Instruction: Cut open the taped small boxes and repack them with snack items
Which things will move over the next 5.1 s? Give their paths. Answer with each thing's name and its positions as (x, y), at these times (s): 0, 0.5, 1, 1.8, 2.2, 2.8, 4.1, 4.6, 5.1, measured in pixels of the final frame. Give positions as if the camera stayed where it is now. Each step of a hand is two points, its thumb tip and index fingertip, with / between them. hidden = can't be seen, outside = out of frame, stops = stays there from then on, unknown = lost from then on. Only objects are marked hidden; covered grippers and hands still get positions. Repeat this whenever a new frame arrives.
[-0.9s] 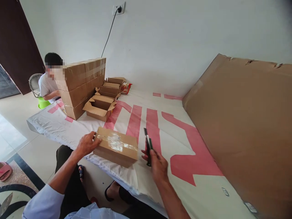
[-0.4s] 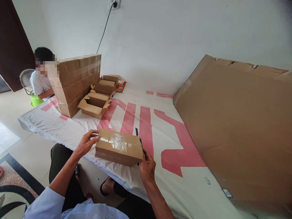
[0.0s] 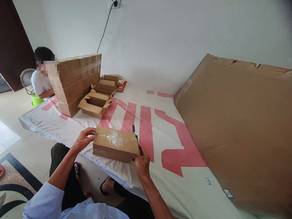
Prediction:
green-handled knife: (136, 137) (129, 132) (114, 132) (117, 129) (118, 133) (133, 135) (176, 169) stops
left hand: (98, 137)/(98, 134) (99, 140)/(102, 132) (100, 140)/(103, 133) (98, 139)/(102, 132) (97, 140)/(102, 133) (98, 139)/(103, 134) (100, 152)/(100, 122) (101, 154)/(100, 124) (101, 154)/(99, 124)
right hand: (136, 147)/(133, 143) (136, 135)/(133, 138) (121, 132)/(118, 137) (119, 128)/(120, 135) (121, 130)/(124, 137) (137, 132)/(137, 138) (127, 158)/(130, 145) (122, 146)/(117, 142) (141, 144)/(141, 149)

